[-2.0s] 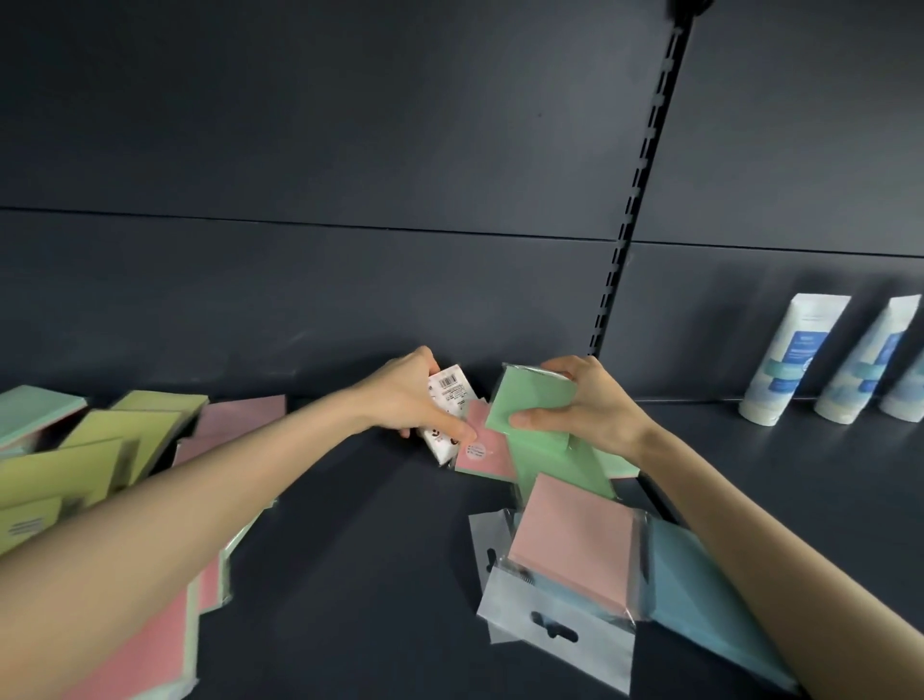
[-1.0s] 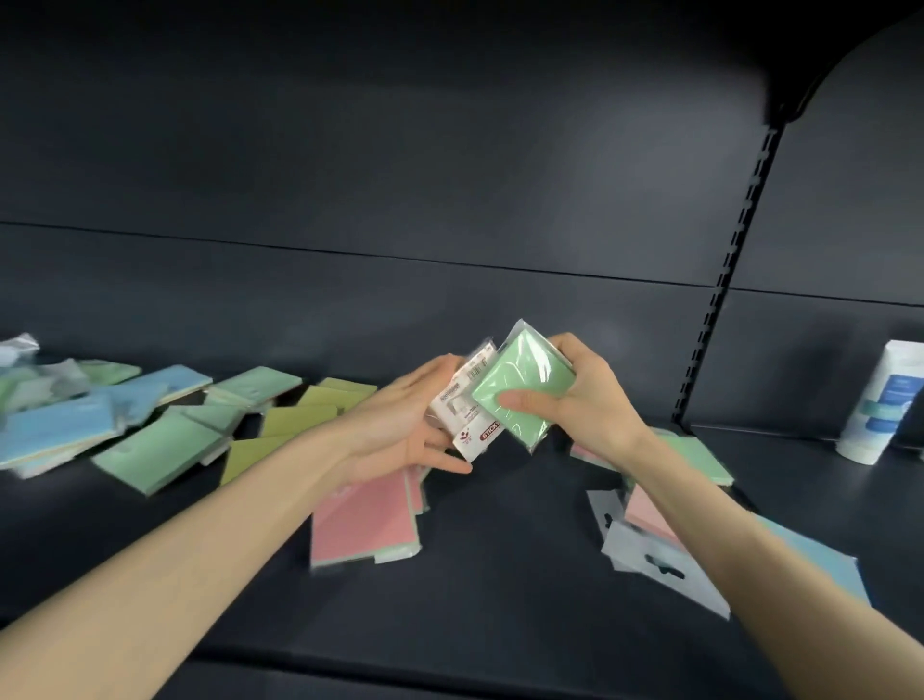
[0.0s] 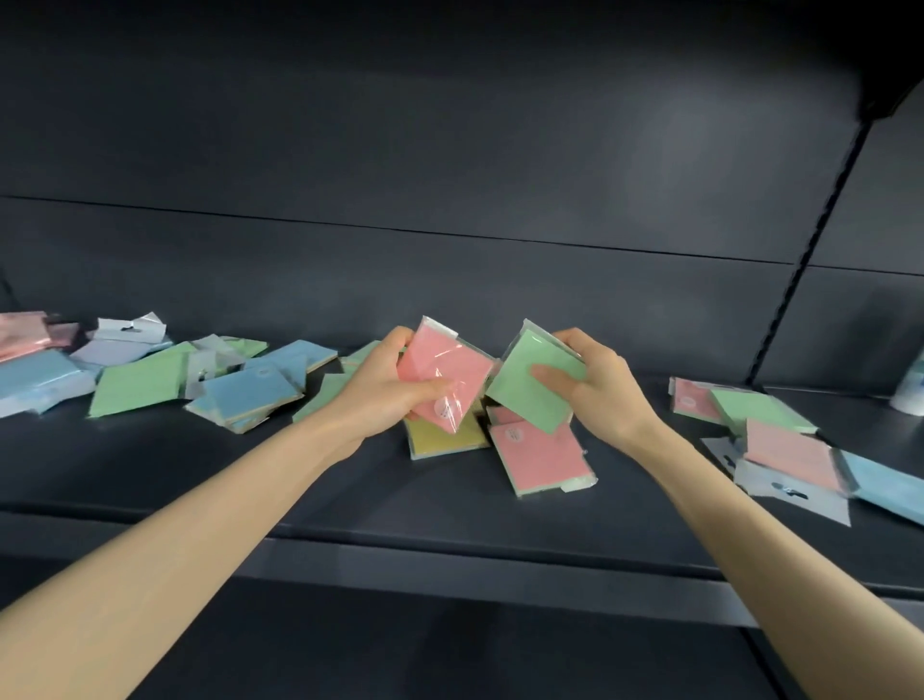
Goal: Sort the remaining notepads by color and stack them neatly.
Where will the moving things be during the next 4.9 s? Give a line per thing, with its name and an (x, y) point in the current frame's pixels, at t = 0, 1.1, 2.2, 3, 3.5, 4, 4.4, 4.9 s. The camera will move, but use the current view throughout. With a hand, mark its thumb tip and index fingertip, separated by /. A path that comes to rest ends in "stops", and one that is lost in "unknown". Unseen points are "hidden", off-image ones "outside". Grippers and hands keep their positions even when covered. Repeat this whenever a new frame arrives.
pink notepad with white label: (445, 374) (527, 411) stops
green notepad with hang tab: (537, 377) (539, 353) (151, 372) (129, 398) stops
left hand: (454, 379)/(440, 353) (519, 368)/(508, 342) (94, 376)/(96, 359) (100, 341)/(127, 301) (343, 394)/(371, 336) (671, 445)/(680, 379) (719, 407)/(719, 367) (712, 395)/(702, 363)
right hand: (538, 364)/(538, 351) (549, 328)/(549, 319) (138, 349)/(162, 327) (197, 346)/(220, 309) (431, 413)/(455, 368) (775, 475)/(783, 419) (803, 430)/(805, 391) (762, 401)/(761, 373)

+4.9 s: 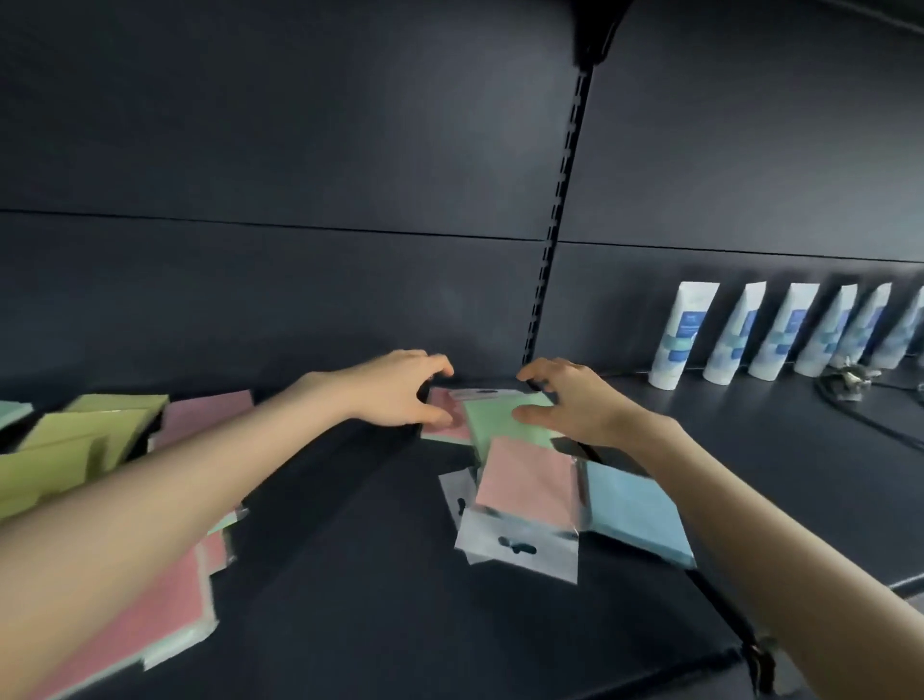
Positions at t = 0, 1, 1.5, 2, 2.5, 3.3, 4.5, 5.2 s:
pink wrapped notepad: (445, 416) (406, 383) (193, 450) (146, 497) (149, 508) stops
green notepad with hang tab: (502, 420) (491, 377) (339, 419) (257, 460) (108, 468) outside outside outside
left hand: (455, 414)/(454, 370) (410, 375)/(398, 366) (198, 426)/(192, 396) (154, 478)/(154, 440) (33, 503)/(46, 454) outside outside outside/(50, 474)
right hand: (513, 411)/(517, 373) (485, 373)/(497, 353) (323, 407)/(334, 379) (232, 446)/(257, 408) (88, 423)/(95, 405) outside outside (188, 566)/(241, 466)

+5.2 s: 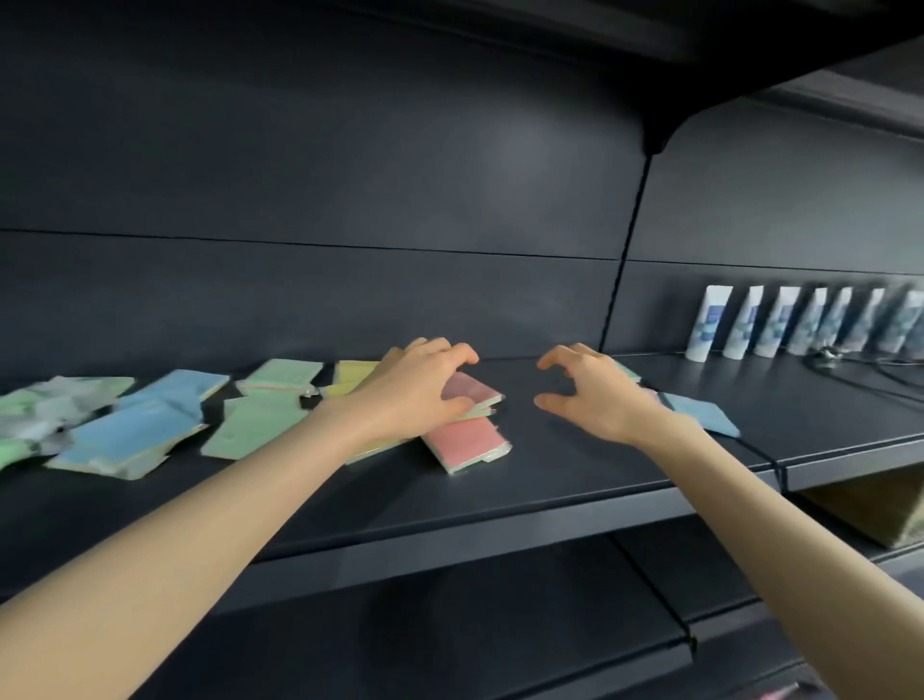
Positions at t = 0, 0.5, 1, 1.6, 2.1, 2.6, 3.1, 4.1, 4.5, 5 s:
pink notepad with hang tab: (642, 396) (642, 396) (642, 396) (655, 392) (636, 383) (589, 358) (572, 337) outside outside outside
green wrapped notepad: (627, 372) (627, 372) (627, 372) (601, 371) (613, 369) (623, 351) (606, 319) (83, 398) outside outside
left hand: (478, 392)/(481, 352) (563, 351)/(565, 324) (624, 363)/(613, 342) (654, 394)/(610, 387) (632, 392)/(603, 370) (588, 360)/(567, 343) (562, 329)/(551, 314) outside outside outside
right hand: (535, 392)/(537, 358) (612, 362)/(614, 338) (635, 364)/(629, 346) (608, 369)/(598, 348) (609, 378)/(614, 364) (620, 350)/(622, 334) (608, 304)/(607, 304) (57, 365)/(93, 359) outside outside

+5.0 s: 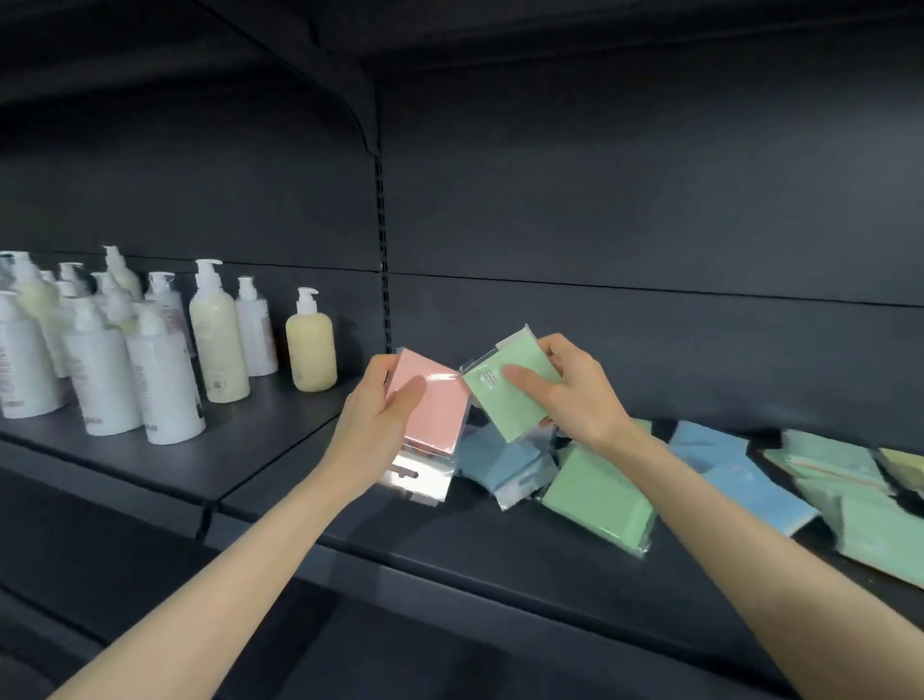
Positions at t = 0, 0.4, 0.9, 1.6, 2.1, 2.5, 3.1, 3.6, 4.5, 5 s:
pink notepad with hang tab: (429, 403) (395, 377) (407, 401) (397, 406) stops
green wrapped notepad: (513, 382) (464, 369) (452, 373) (532, 390) (696, 430) (885, 500) (898, 528) stops
left hand: (416, 374)/(416, 361) (385, 353)/(390, 340) (400, 381)/(397, 358) (509, 378)/(518, 366) (662, 418)/(656, 408) (850, 490)/(827, 464) outside outside outside outside
right hand: (506, 363)/(519, 360) (461, 350)/(482, 348) (450, 355)/(472, 347) (553, 378)/(554, 361) (715, 412)/(732, 401) (900, 475)/(914, 460) outside outside outside outside

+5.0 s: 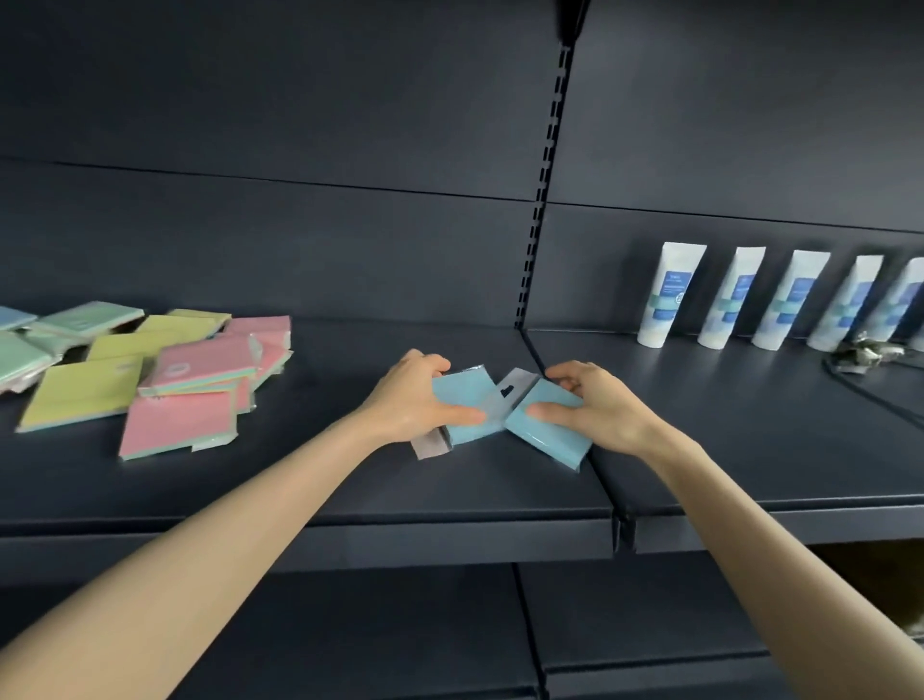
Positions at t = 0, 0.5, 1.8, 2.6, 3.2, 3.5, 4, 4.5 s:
blue notepad with hang tab: (469, 404) (259, 388) outside outside outside stops
blue notepad with hang tab: (553, 421) (381, 370) outside outside outside outside outside hidden
left hand: (485, 411)/(450, 362) (271, 370)/(247, 346) outside outside outside outside outside outside
right hand: (526, 407)/(537, 378) (364, 339)/(387, 317) outside outside outside outside outside outside

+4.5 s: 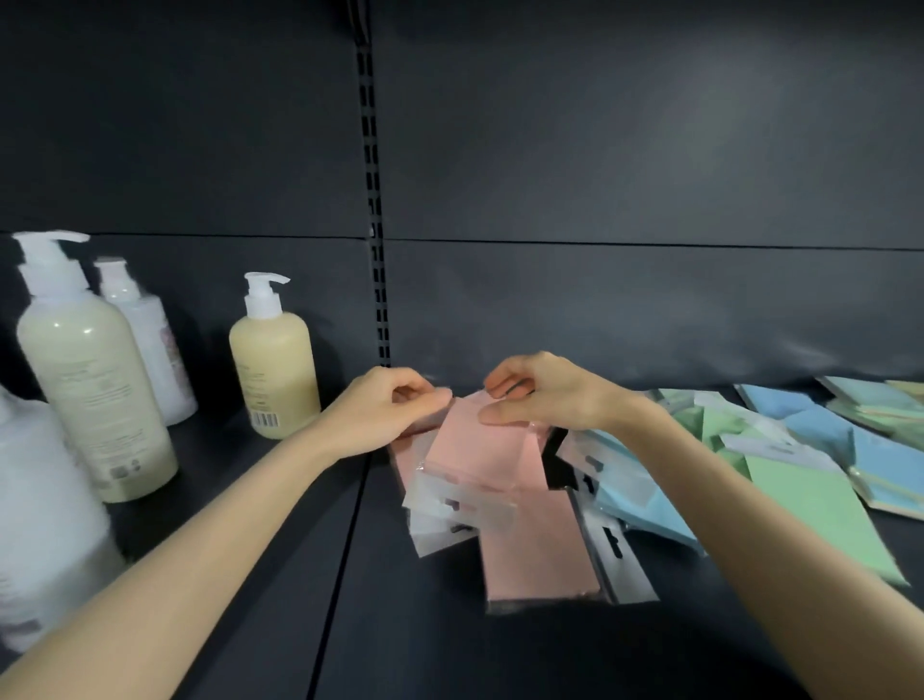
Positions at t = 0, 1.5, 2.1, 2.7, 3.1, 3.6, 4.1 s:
pink notepad with hang tab: (479, 440) (494, 336) (459, 347) (453, 363) (451, 364) (458, 366) (460, 368)
pink notepad with hang tab: (427, 420) (433, 364) (417, 341) hidden hidden hidden hidden
left hand: (453, 389)/(445, 399) (426, 362)/(420, 346) (435, 357)/(433, 325) (431, 370)/(424, 351) (430, 369)/(423, 353) (433, 365)/(427, 350) (441, 368)/(428, 357)
right hand: (477, 414)/(480, 388) (501, 334)/(506, 315) (479, 350)/(475, 321) (489, 357)/(492, 337) (488, 370)/(489, 362) (495, 372)/(494, 368) (495, 369)/(505, 358)

